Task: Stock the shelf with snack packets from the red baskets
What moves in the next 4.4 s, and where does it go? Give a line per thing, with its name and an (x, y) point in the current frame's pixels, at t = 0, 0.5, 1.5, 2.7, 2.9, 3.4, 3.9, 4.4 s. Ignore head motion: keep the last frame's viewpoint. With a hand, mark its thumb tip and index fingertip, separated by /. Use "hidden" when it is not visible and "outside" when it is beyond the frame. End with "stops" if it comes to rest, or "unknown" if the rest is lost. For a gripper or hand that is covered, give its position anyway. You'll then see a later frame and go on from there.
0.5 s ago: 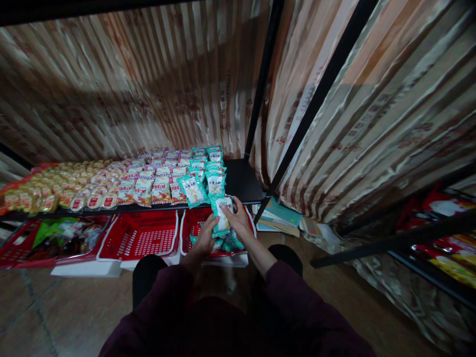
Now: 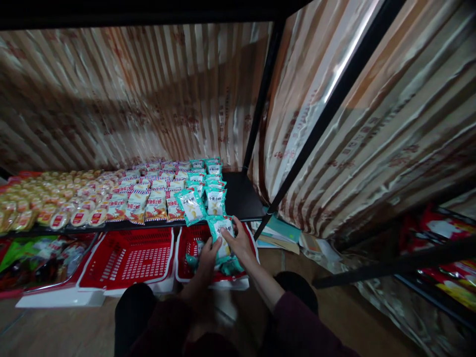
teal snack packet: (222, 236) (229, 220) (229, 215) (243, 220) (243, 220) (242, 228) (232, 219) (237, 208)
right hand: (223, 230)/(231, 217) (229, 214)/(235, 201) (230, 214)/(234, 202) (245, 210)/(244, 207) (249, 207)/(245, 209) (251, 205)/(244, 213) (245, 223)/(239, 216) (251, 216)/(245, 214)

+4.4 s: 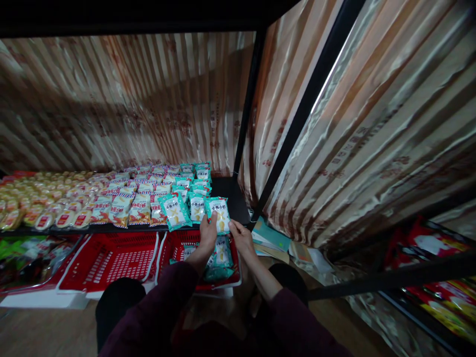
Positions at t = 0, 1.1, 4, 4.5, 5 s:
teal snack packet: (218, 214) (226, 199) hidden (221, 175) (221, 175)
left hand: (217, 211)/(218, 214) (223, 196)/(223, 196) unknown
right hand: (230, 223)/(227, 220) (232, 200)/(234, 197) unknown

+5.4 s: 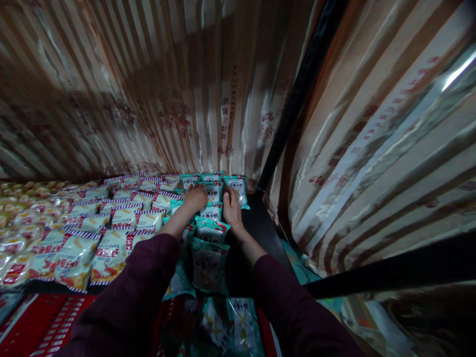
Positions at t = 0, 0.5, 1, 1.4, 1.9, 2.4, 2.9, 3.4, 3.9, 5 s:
teal snack packet: (176, 279) (176, 279) (176, 279) (176, 279) (147, 279) (154, 267) (159, 260) (165, 255) (169, 250) (171, 247)
teal snack packet: (210, 266) (210, 266) (210, 266) (210, 266) (207, 261) (206, 256) (207, 254) (207, 253) (208, 251) (206, 248)
left hand: (204, 192)/(205, 186) (211, 200)/(212, 196) (219, 214)/(218, 206) (206, 263)/(208, 240) (184, 276)/(171, 254) (182, 273)/(185, 250) (193, 274)/(188, 247) (194, 272)/(189, 246) stops
right hand: (226, 193)/(228, 186) (226, 207)/(220, 200) (236, 222)/(229, 212) (238, 247)/(235, 228) (206, 261)/(232, 236) (209, 254)/(227, 230) (208, 245)/(218, 221) stops

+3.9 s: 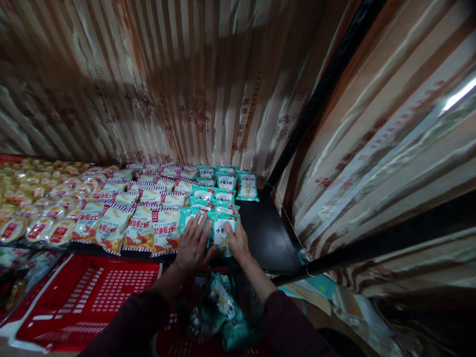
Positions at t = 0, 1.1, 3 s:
teal snack packet: (223, 233) (220, 232) (216, 226)
left hand: (214, 245)/(213, 222) (212, 244)/(211, 223) (193, 318)/(198, 299)
right hand: (227, 224)/(231, 207) (224, 224)/(233, 207) (223, 320)/(218, 312)

